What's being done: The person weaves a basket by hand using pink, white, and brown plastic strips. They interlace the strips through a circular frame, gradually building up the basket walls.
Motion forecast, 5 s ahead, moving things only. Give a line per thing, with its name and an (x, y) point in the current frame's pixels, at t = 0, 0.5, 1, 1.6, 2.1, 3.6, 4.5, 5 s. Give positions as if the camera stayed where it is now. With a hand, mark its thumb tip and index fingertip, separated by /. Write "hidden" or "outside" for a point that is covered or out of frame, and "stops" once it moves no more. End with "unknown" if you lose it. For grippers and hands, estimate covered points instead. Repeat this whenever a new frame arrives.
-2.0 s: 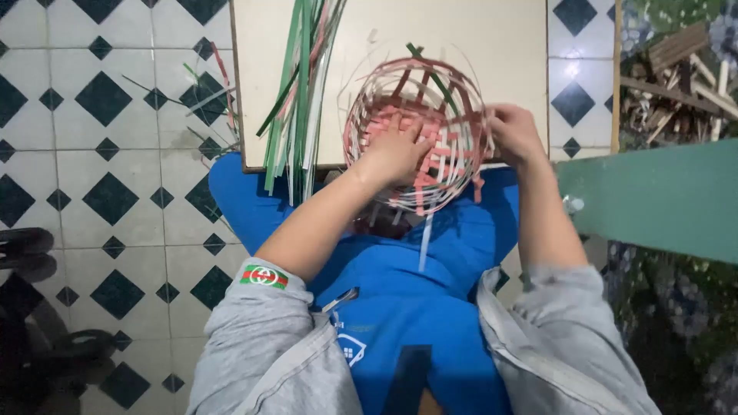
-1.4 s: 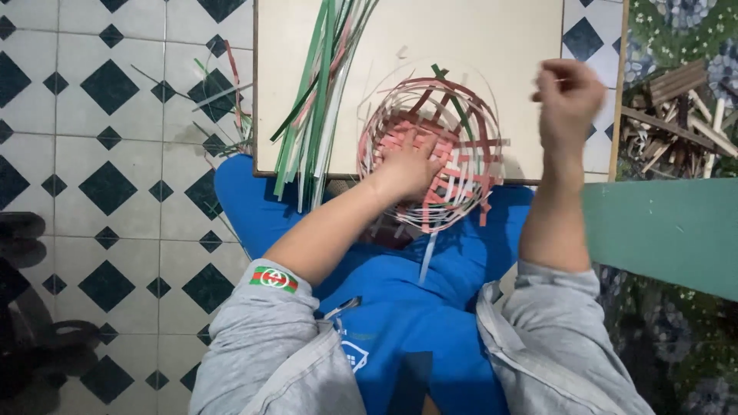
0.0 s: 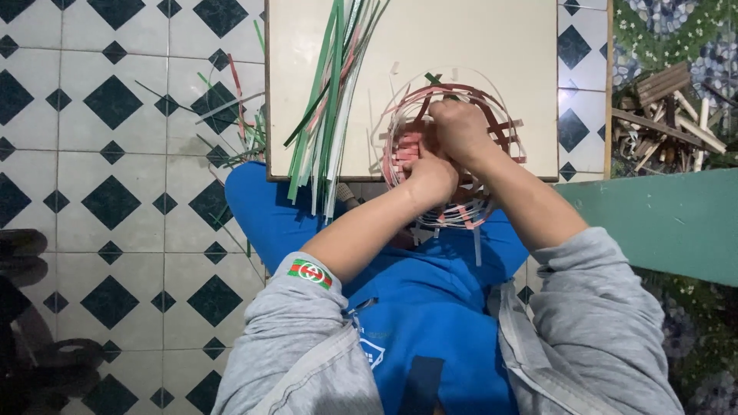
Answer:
right hand: (441, 118)/(440, 120) (434, 118)/(435, 121) (441, 115)/(438, 116) (466, 107)/(451, 119) (455, 132)/(453, 115) (461, 124)/(455, 125) (449, 113)/(446, 114) (444, 116)/(432, 107)

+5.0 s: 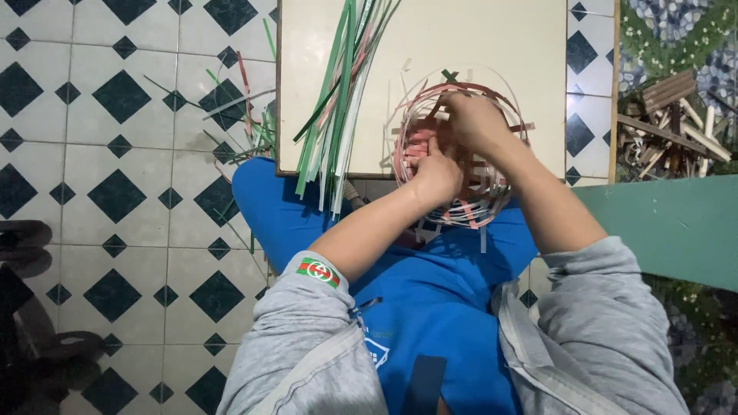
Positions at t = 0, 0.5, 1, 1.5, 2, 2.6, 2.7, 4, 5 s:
pink, white and brown woven basket: (461, 152) (460, 152) (461, 152) (461, 152) (460, 152) (457, 151) (461, 143) (431, 143) (437, 146)
left hand: (453, 174)/(453, 168) (451, 174)/(450, 169) (452, 170)/(457, 165) (447, 182)/(445, 182) (449, 180)/(446, 175) (466, 201)/(470, 189) (452, 168)/(455, 160) (430, 194)/(459, 127) (441, 154)/(439, 131)
right hand: (452, 115)/(439, 105) (465, 114)/(447, 113) (457, 113)/(445, 110) (432, 122)/(436, 121) (430, 123)/(433, 123) (418, 122)/(424, 122) (438, 113)/(444, 111) (443, 105)/(443, 108) (458, 119)/(460, 124)

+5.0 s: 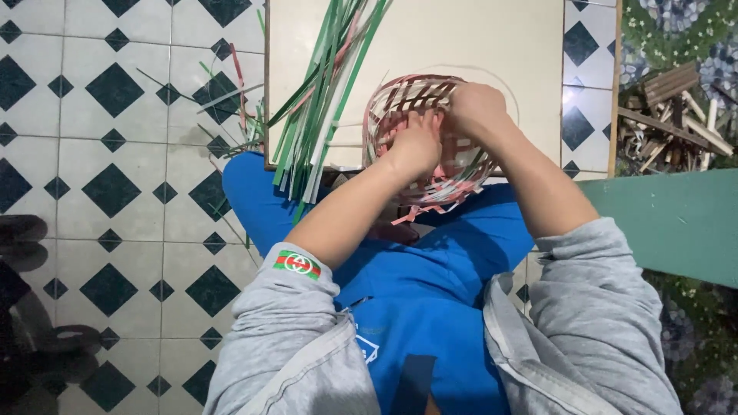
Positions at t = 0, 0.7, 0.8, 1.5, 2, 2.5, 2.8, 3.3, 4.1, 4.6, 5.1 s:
pink, white and brown woven basket: (431, 141) (435, 143) (435, 143) (436, 144) (436, 142) (442, 137) (436, 139) (436, 138) (443, 138) (438, 127) (432, 131)
left hand: (435, 148)/(434, 126) (434, 150)/(439, 129) (433, 149)/(439, 132) (439, 152)/(441, 130) (428, 192)/(441, 138) (441, 189)/(444, 167) (436, 169)/(456, 132) (433, 162)/(441, 140) (427, 181)/(451, 153) (449, 178)/(471, 157) (432, 184)/(459, 164)
right hand: (452, 113)/(455, 118) (456, 110)/(460, 120) (459, 108)/(461, 119) (457, 116)/(464, 122) (510, 70)/(502, 62) (519, 101)/(521, 89) (490, 105)/(485, 121) (465, 108)/(460, 114) (581, 70)/(579, 72) (495, 171)/(490, 168) (484, 119)/(479, 123)

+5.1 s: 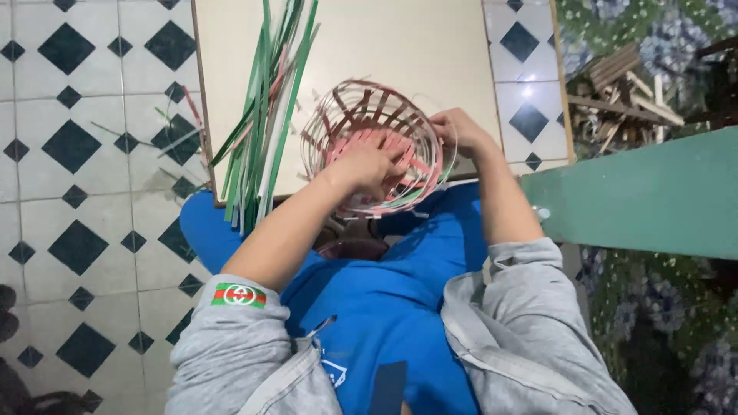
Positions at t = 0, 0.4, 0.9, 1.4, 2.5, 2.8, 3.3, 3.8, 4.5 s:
pink, white and brown woven basket: (374, 148) (371, 152) (351, 145) (358, 139) (359, 140) (359, 140) (365, 140) (375, 133) (392, 153)
left hand: (380, 199)/(405, 175) (382, 198)/(398, 182) (397, 179)/(379, 133) (380, 181)/(394, 163) (373, 184)/(393, 163) (373, 182)/(393, 163) (394, 177)/(403, 158) (373, 160)/(371, 155) (396, 186)/(384, 170)
right hand: (421, 129)/(418, 133) (419, 136)/(413, 139) (412, 158)/(414, 154) (408, 135)/(408, 130) (407, 153)/(408, 155) (417, 142)/(412, 141) (407, 138)/(408, 137) (400, 142)/(405, 150) (402, 140)/(408, 145)

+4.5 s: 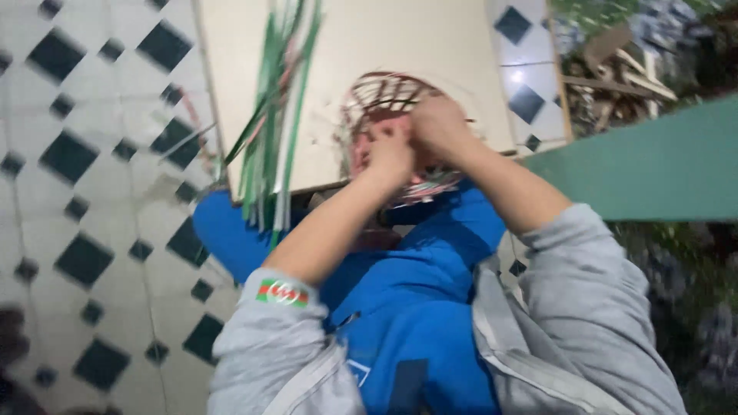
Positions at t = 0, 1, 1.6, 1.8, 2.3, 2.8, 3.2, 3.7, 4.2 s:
pink, white and brown woven basket: (406, 136) (396, 135) (390, 129) (393, 130) (403, 137) stops
left hand: (411, 170)/(397, 154) (410, 164)/(406, 139) (409, 170)/(400, 142) (410, 170)/(402, 147) (393, 157)/(389, 122) (391, 170)/(393, 141) (390, 163)/(392, 138) (393, 162)/(396, 126) (394, 159)/(394, 132)
right hand: (416, 122)/(422, 127) (418, 116)/(423, 120) (405, 104)/(405, 109) (410, 102)/(411, 106) (406, 109)/(407, 112) (427, 119)/(422, 121) (445, 75)/(436, 72) (412, 113)/(403, 98) (417, 113)/(400, 96)

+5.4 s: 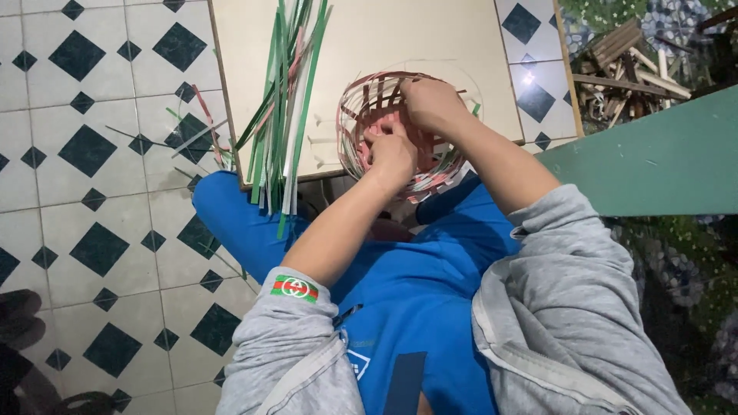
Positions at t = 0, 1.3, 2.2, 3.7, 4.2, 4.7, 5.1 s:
left hand: (394, 152)/(398, 128) (409, 143)/(391, 125) (395, 153)/(396, 136) stops
right hand: (421, 106)/(414, 104) (410, 115)/(413, 114) (411, 108)/(410, 108) (418, 103)/(418, 108) (431, 109)/(427, 112) (427, 93)/(427, 105) (430, 115)/(430, 105)

